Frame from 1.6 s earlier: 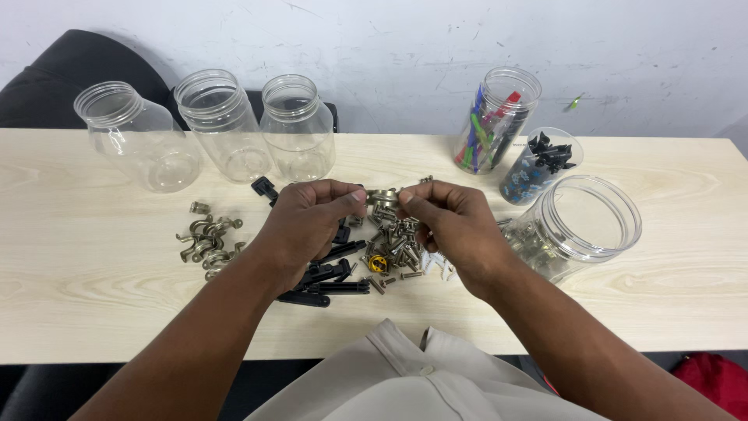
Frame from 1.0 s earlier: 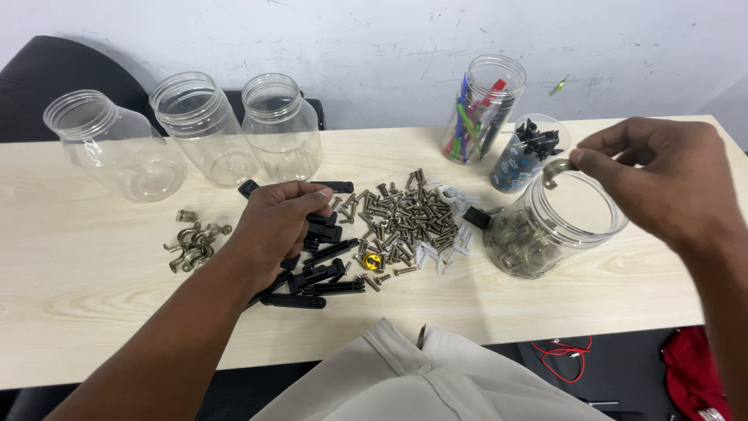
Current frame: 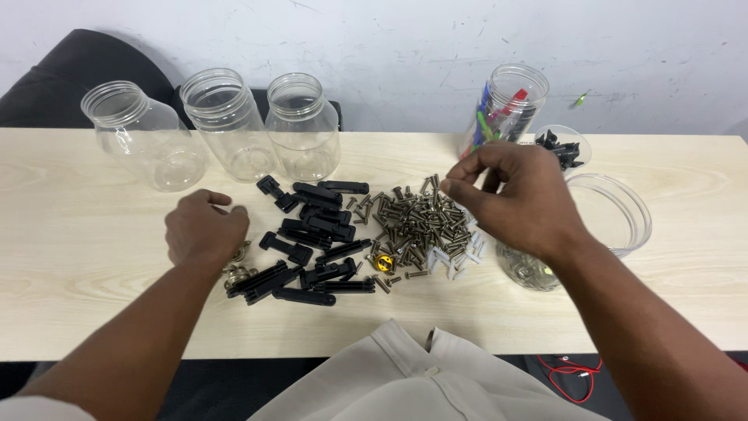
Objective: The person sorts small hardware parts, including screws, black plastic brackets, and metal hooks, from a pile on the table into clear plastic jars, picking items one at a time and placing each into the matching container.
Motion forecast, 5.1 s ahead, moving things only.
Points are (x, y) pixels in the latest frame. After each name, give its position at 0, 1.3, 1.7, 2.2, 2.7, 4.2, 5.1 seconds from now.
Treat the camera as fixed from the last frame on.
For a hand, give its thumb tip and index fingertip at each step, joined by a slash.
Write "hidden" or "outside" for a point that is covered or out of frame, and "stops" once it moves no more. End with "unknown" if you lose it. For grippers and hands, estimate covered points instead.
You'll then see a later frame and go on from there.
metal saddle clamp: hidden (314, 197) (346, 208) (374, 207) (402, 203) hidden hidden
left hand: (242, 213)/(229, 207) (296, 204)/(301, 199) (324, 210)/(328, 203) (355, 206)/(359, 205) (374, 214)/(377, 209) (237, 230)/(231, 232) (182, 235)/(186, 231)
right hand: (448, 187)/(458, 193) (370, 224)/(370, 222) (389, 212)/(377, 205) (396, 206)/(388, 206) (427, 206)/(418, 209) (466, 175)/(464, 170) (425, 197)/(423, 200)

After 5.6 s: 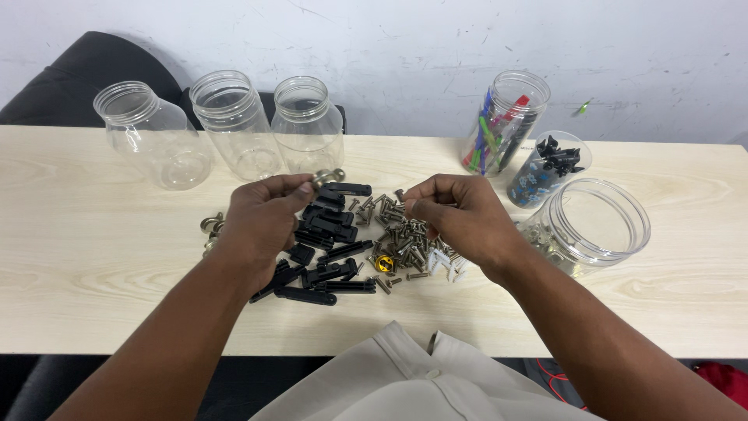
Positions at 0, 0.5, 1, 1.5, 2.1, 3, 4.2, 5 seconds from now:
metal saddle clamp: (327, 177) (380, 200) (404, 196) (560, 158) hidden hidden hidden hidden
metal saddle clamp: hidden hidden hidden hidden hidden hidden (362, 215) (407, 203)
left hand: (309, 190)/(317, 187) (359, 197)/(366, 197) (360, 204)/(358, 192) (357, 207)/(354, 196) (350, 213)/(350, 203) (202, 224)/(192, 223) (361, 216)/(347, 214) (385, 212)/(391, 229)
right hand: (408, 208)/(404, 207) (404, 200)/(395, 209) (428, 194)/(421, 200) (583, 157)/(583, 149) (636, 182)/(644, 180) (435, 185)/(435, 189) (390, 216)/(390, 234) (426, 203)/(421, 215)

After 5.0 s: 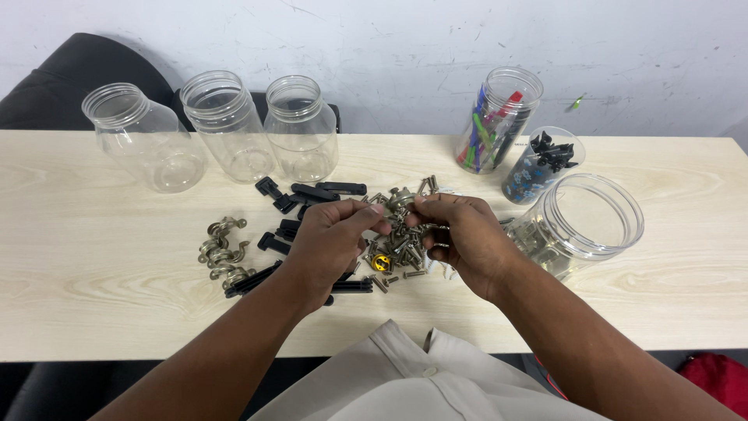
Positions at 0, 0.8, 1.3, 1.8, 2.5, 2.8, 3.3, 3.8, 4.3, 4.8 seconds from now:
metal saddle clamp: (400, 201) (581, 189) hidden hidden hidden hidden hidden hidden hidden hidden
metal saddle clamp: (233, 222) (233, 222) (233, 222) (235, 213) (238, 202) (303, 190) (376, 206) (401, 201) (408, 199) (579, 166)
left hand: (378, 211)/(384, 228) (371, 200)/(374, 216) (352, 194)/(356, 208) (249, 229)/(240, 220) (236, 216)/(228, 203) (305, 194)/(305, 187) (372, 206)/(372, 201) (378, 197)/(382, 204) (393, 207)/(393, 204) (345, 197)/(351, 194)
right hand: (420, 201)/(414, 214) (609, 174)/(607, 167) (604, 185)/(608, 178) (441, 179)/(435, 180) (408, 211)/(400, 211) (407, 215)/(401, 215) (397, 200)/(396, 217) (420, 202)/(408, 205) (430, 194)/(420, 200) (606, 151)/(604, 147)

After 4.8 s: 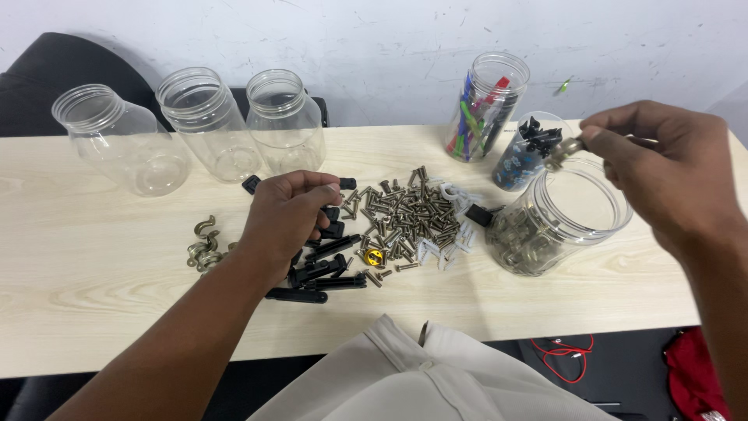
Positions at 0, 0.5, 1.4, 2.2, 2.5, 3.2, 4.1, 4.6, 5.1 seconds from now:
metal saddle clamp: (205, 225) (205, 225) (198, 227) (272, 224) (318, 223) (375, 221) (461, 163) (574, 209) hidden
left hand: (332, 193)/(338, 189) (318, 191)/(323, 193) (195, 232)/(170, 247) (263, 217)/(258, 221) (322, 229)/(318, 201) (362, 231)/(356, 226) (331, 216)/(336, 223) (320, 218)/(323, 229) (224, 229)/(217, 224)
right hand: (592, 135)/(589, 131) (585, 175)/(595, 171) (398, 195)/(402, 202) (415, 204)/(414, 207) (394, 218)/(392, 224) (396, 214)/(387, 222) (491, 157)/(483, 160) (596, 184)/(606, 181) (451, 192)/(452, 197)

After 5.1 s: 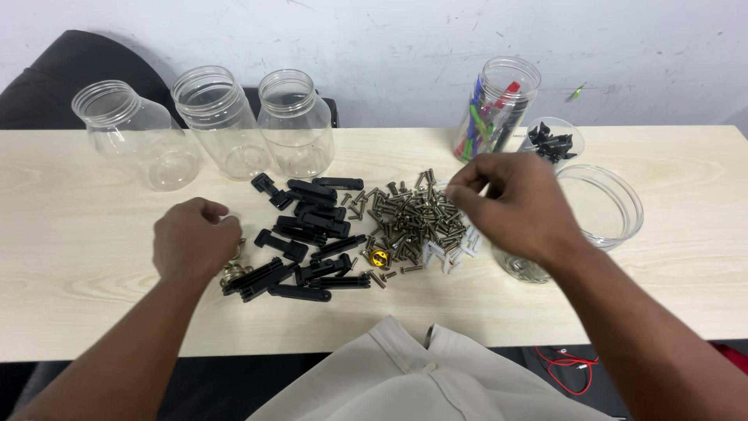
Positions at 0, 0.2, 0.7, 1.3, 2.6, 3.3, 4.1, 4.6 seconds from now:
metal saddle clamp: hidden (212, 245) (207, 246) (211, 213) (522, 151) hidden hidden hidden
metal saddle clamp: hidden hidden hidden (229, 195) (229, 195) (231, 200) (234, 212) (332, 178)
left hand: (233, 224)/(226, 220) (201, 247)/(192, 236) (202, 255)/(193, 248) (209, 220)/(203, 211) (318, 203)/(317, 185) (235, 218)/(232, 208) (226, 215)/(219, 219) (312, 188)/(317, 184)
right hand: (457, 192)/(459, 197) (407, 209)/(409, 209) (403, 217)/(406, 220) (400, 226)/(403, 231) (544, 153)/(544, 150) (609, 170)/(608, 163) (493, 164)/(491, 159) (417, 196)/(409, 198)

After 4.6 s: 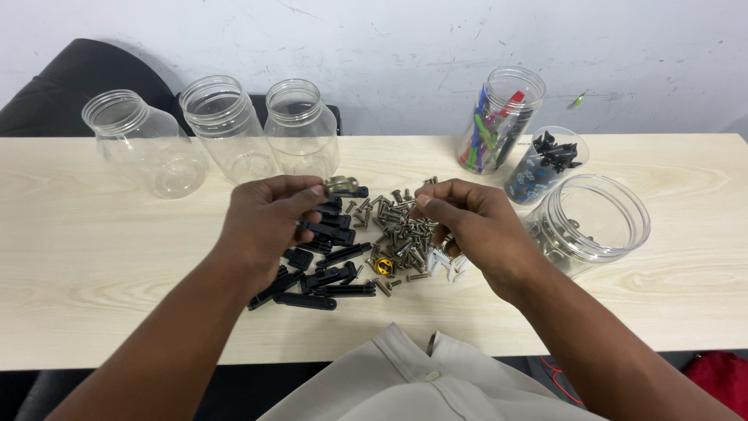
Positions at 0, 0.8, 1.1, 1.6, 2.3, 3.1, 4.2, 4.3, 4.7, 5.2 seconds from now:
metal saddle clamp: (341, 185) (406, 204) (453, 184) (603, 177) hidden hidden hidden hidden hidden hidden
metal saddle clamp: hidden hidden hidden hidden (221, 232) (387, 194) (470, 172) (509, 165) (600, 179) hidden
metal saddle clamp: hidden hidden hidden hidden (235, 257) (235, 257) (247, 247) (248, 247) (237, 244) (259, 230)
left hand: (321, 194)/(325, 190) (387, 210)/(391, 208) (340, 214)/(341, 207) (225, 243)/(226, 235) (220, 241)/(214, 248) (367, 202)/(372, 196) (254, 253)/(245, 235) (245, 257)/(235, 237) (237, 260)/(235, 244) (253, 217)/(249, 226)
right hand: (425, 204)/(416, 206) (424, 200)/(416, 213) (474, 177)/(466, 182) (630, 169)/(626, 171) (587, 168)/(589, 168) (433, 189)/(426, 201) (499, 170)/(492, 171) (534, 159)/(529, 159) (627, 165)/(626, 163) (561, 163)/(558, 154)

